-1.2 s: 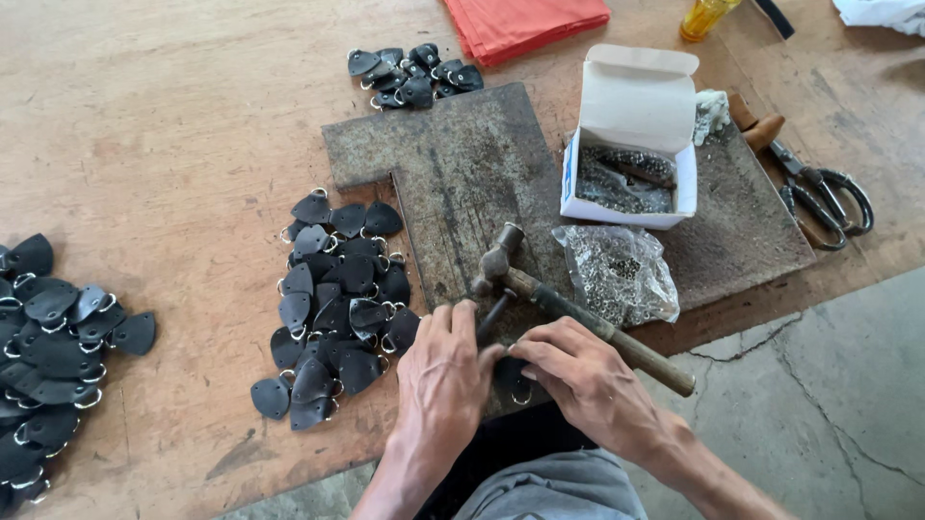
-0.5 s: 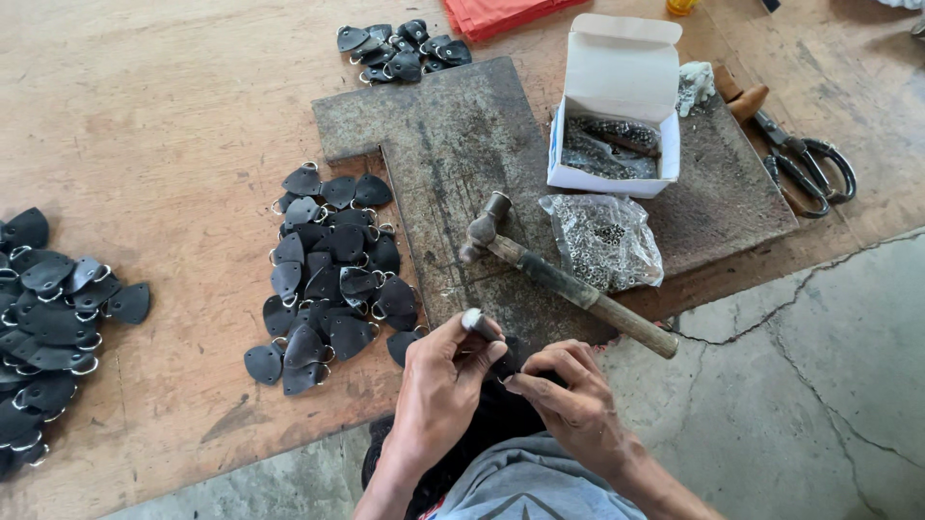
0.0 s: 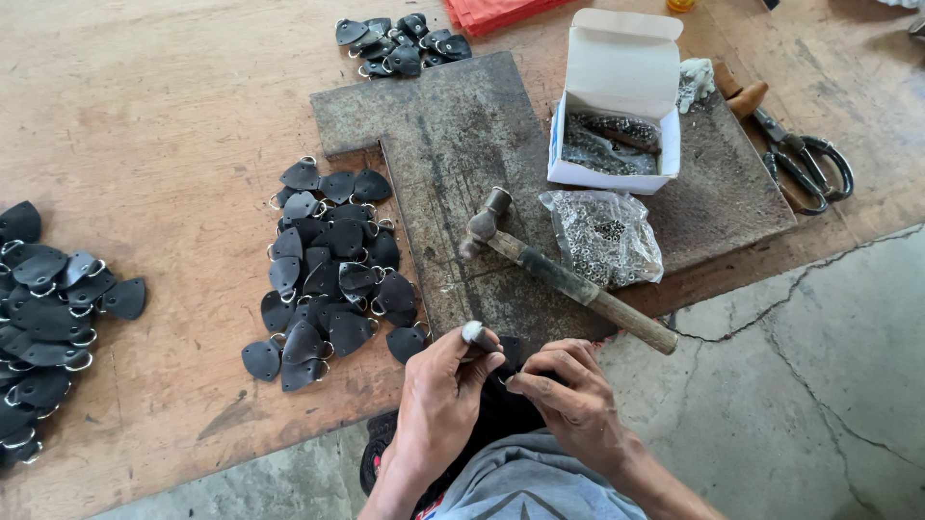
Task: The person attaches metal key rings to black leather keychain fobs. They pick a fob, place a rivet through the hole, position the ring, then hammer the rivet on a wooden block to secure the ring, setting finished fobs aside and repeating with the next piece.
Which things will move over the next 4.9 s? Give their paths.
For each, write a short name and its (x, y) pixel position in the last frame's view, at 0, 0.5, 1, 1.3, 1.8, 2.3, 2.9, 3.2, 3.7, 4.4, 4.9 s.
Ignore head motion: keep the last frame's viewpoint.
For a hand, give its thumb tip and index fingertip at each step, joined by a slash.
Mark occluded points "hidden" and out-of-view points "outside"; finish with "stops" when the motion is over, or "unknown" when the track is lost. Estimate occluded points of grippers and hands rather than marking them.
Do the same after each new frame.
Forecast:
ball-peen hammer: (564, 280) (562, 278) (622, 291) outside (591, 286) (561, 271) stops
metal rivet setter punch: (484, 342) (502, 349) (519, 345) (518, 345) (479, 324) (477, 322) (482, 290) (490, 314) (490, 314) hidden hidden
black leather fob with ring: (507, 367) (507, 375) (511, 382) (512, 383) (504, 367) (507, 353) (536, 288) (519, 265) (454, 143) stops
black leather fob with ring: (396, 293) (396, 293) (396, 293) (396, 293) (396, 293) (396, 293) (396, 293) (400, 285) (448, 263) (508, 268) (549, 271)
left hand: (500, 355)/(490, 346) (503, 372)/(503, 350) (511, 384)/(505, 367) (511, 386)/(507, 370) (489, 361)/(480, 355) (489, 337)/(480, 327) (464, 280)/(443, 254) (403, 265)/(387, 234) (439, 229)/(430, 210) (491, 243)/(490, 217) (519, 243)/(527, 221)
right hand: (521, 394)/(512, 380) (521, 296)/(539, 250) (653, 363)/(636, 341) outside/(783, 460) (556, 309)/(558, 262) (506, 364)/(494, 321) (552, 289)/(552, 278) (528, 251)/(531, 242) (455, 123)/(451, 110) (602, 209)/(599, 203) (601, 200)/(602, 198)

